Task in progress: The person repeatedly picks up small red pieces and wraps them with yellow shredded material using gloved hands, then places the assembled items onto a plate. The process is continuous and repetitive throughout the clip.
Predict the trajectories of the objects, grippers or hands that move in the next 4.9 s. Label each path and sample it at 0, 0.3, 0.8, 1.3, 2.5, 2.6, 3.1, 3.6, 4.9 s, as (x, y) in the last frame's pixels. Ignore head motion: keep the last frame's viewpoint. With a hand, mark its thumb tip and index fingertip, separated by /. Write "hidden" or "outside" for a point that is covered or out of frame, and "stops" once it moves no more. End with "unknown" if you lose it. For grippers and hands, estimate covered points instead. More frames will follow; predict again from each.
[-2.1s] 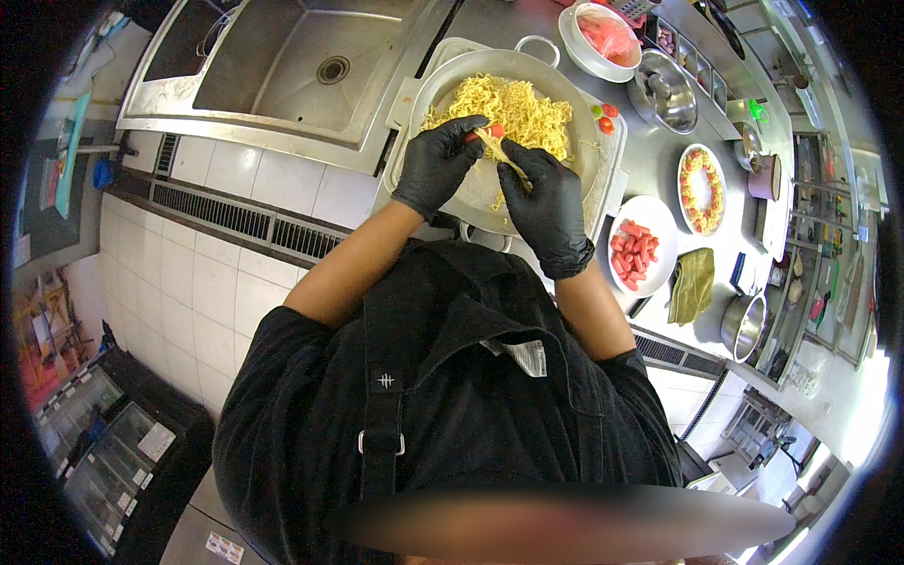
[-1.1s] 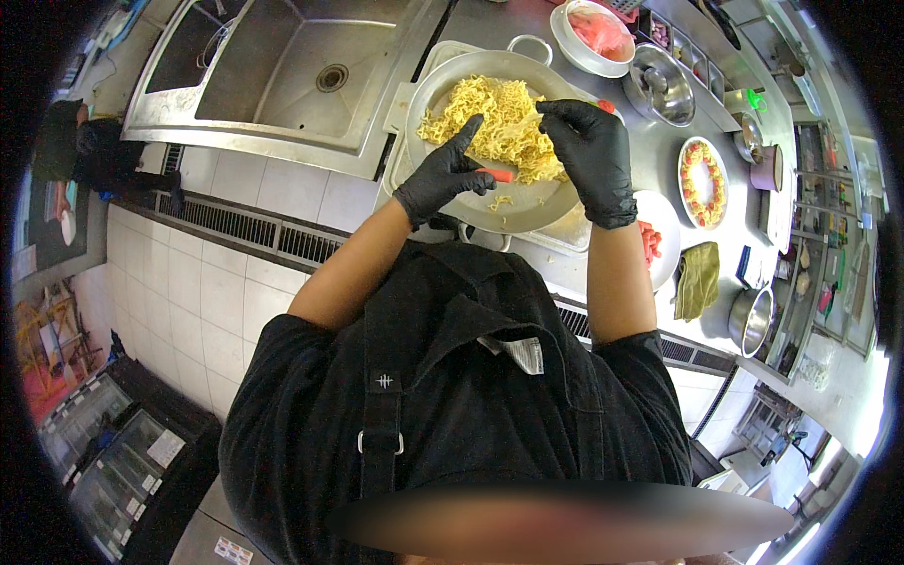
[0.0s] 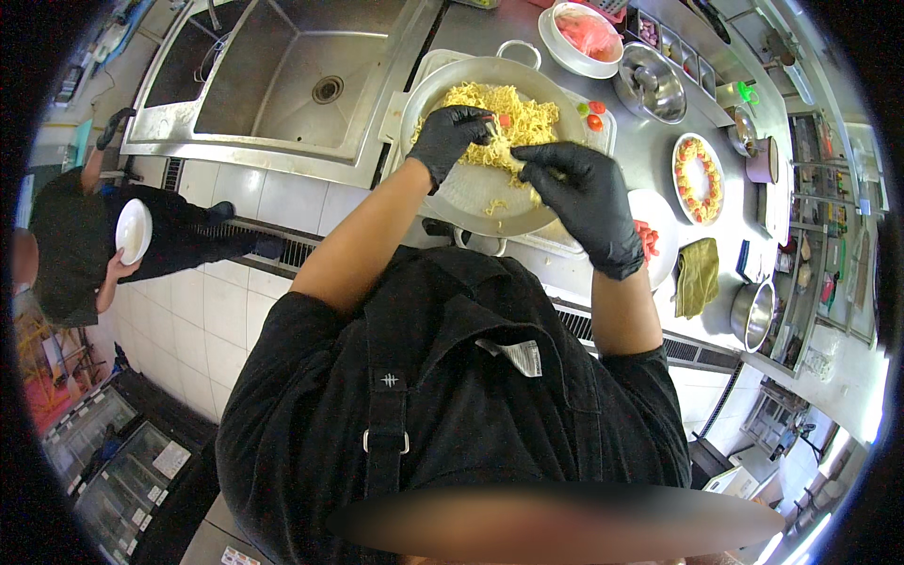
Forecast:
red sausage piece: (500, 120) (518, 80) (513, 165) (505, 146) (505, 168) (506, 153) (514, 133) (502, 178) (502, 173)
bunch of yellow noodle strands: (503, 141) (510, 130) (530, 131) (521, 129) (512, 150) (506, 149) (504, 146) (503, 174) (492, 174)
left hand: (490, 124)/(495, 119) (503, 82)/(510, 89) (507, 164)/(514, 157) (500, 148)/(492, 142) (491, 161)/(492, 159) (491, 150)/(491, 149) (488, 131)/(499, 129) (492, 177)/(492, 168) (486, 159)/(501, 157)
right hand: (530, 175)/(522, 159) (520, 210)/(509, 197) (560, 106)/(552, 102) (557, 115)/(548, 103) (534, 140)/(530, 130) (529, 154)/(525, 143) (508, 183)/(510, 171) (516, 168)/(522, 164) (514, 212)/(504, 212)

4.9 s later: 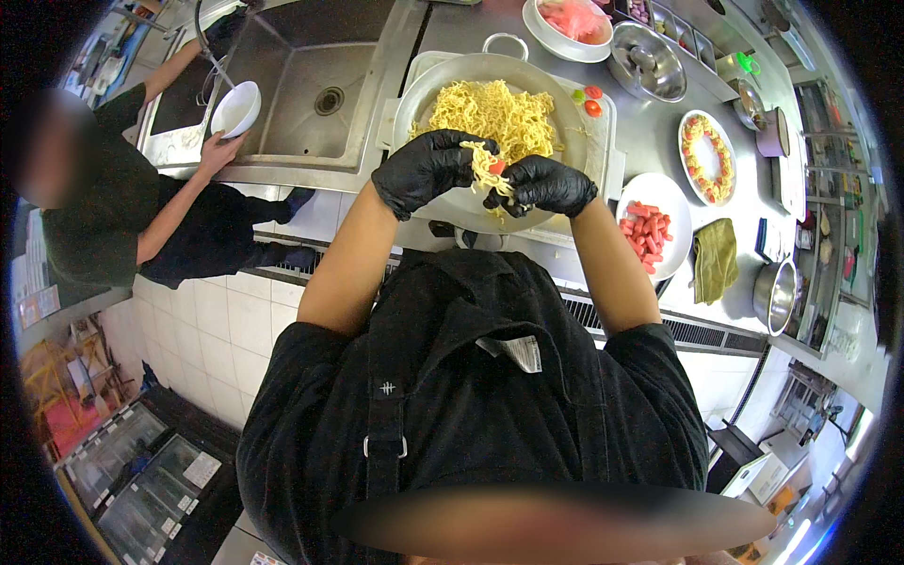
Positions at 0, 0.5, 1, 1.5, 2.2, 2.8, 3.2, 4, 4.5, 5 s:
red sausage piece: (493, 165) (477, 167) (489, 139) (484, 180) (484, 135) (482, 133) (489, 174) (472, 130) (484, 149) (499, 168)
bunch of yellow noodle strands: (483, 167) (480, 171) (479, 142) (484, 189) (484, 135) (478, 136) (488, 178) (478, 131) (491, 148) (509, 168)
left hand: (472, 153)/(491, 149) (472, 168)/(477, 161) (461, 136)/(478, 126) (471, 187)/(483, 175) (474, 148)/(478, 127) (468, 134)/(478, 124) (476, 175)/(488, 160) (458, 131)/(465, 120) (463, 140)/(473, 144) (494, 154)/(506, 156)
right hand: (510, 203)/(500, 203) (491, 155)/(493, 162) (481, 171)/(480, 179) (494, 174)/(499, 181) (491, 151)/(494, 135) (492, 154)/(493, 141) (502, 161)/(496, 156) (491, 162)/(499, 148) (512, 156)/(510, 137) (512, 173)/(505, 152)

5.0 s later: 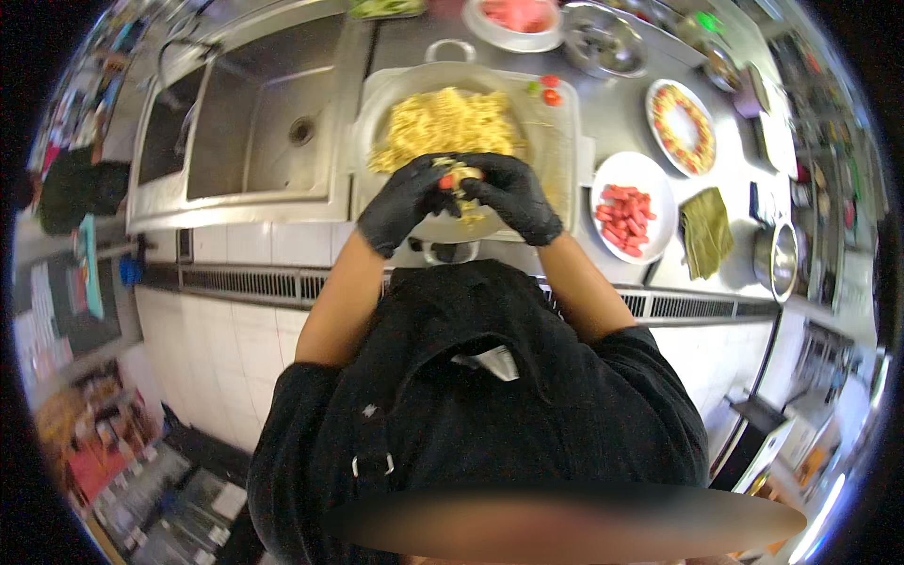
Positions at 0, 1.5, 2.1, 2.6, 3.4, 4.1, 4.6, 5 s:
red sausage piece: (453, 181) (690, 110) hidden hidden hidden hidden hidden hidden
red sausage piece: hidden hidden (614, 178) (410, 220) (394, 216) (383, 201) (380, 192) (398, 171)
bunch of yellow noodle strands: (463, 179) (689, 108) hidden hidden hidden hidden hidden hidden
bunch of yellow noodle strands: hidden hidden hidden hidden (475, 91) (439, 44) outside (405, 114)
left hand: (445, 169)/(461, 168) (441, 210)/(438, 194) (438, 211)/(443, 200) (422, 217)/(422, 198) (407, 227)/(406, 206) (395, 210)/(392, 201) (383, 199)/(382, 184) (396, 187)/(379, 154)
right hand: (466, 185)/(458, 164) (694, 107)/(691, 106) (609, 182)/(610, 182) (486, 148)/(495, 124) (477, 85)/(477, 81) (469, 25)/(463, 10) outside (422, 114)/(418, 111)

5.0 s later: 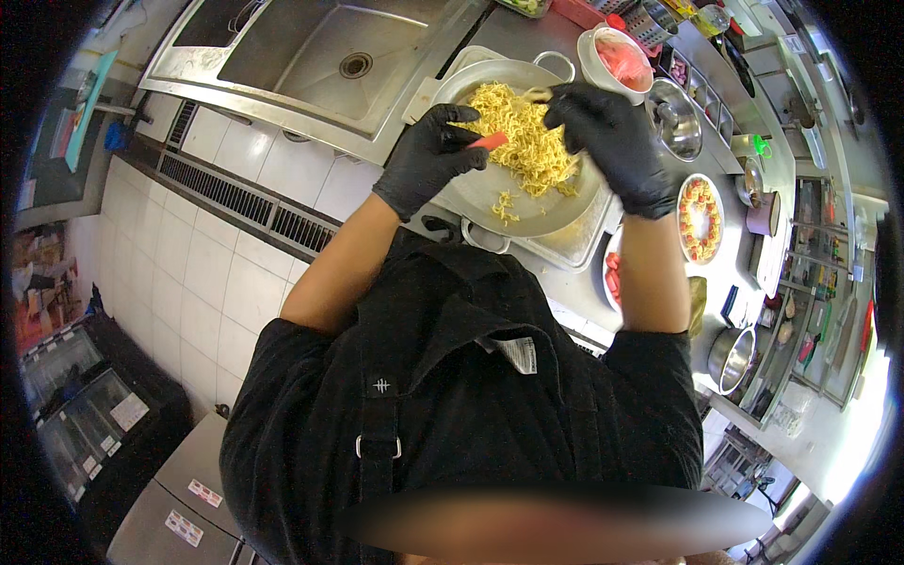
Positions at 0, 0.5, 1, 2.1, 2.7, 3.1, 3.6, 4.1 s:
red sausage piece: (487, 143) (481, 149) (494, 133) (478, 151) (492, 171) (488, 185) (484, 204) (492, 148)
bunch of yellow noodle strands: (537, 99) (495, 147) (492, 151) (486, 159) (483, 170) (486, 153) (479, 204) (485, 152)
left hand: (480, 155)/(475, 118) (486, 161)/(489, 129) (482, 142)/(490, 130) (482, 158)/(479, 145) (478, 163)/(487, 152) (480, 151)/(480, 145) (478, 195)/(485, 185) (474, 150)/(476, 142)
right hand: (557, 108)/(546, 103) (502, 164)/(499, 149) (500, 181)/(500, 152) (495, 175)/(493, 157) (504, 178)/(503, 170) (491, 170)/(491, 167) (496, 190)/(501, 184) (489, 181)/(484, 184)

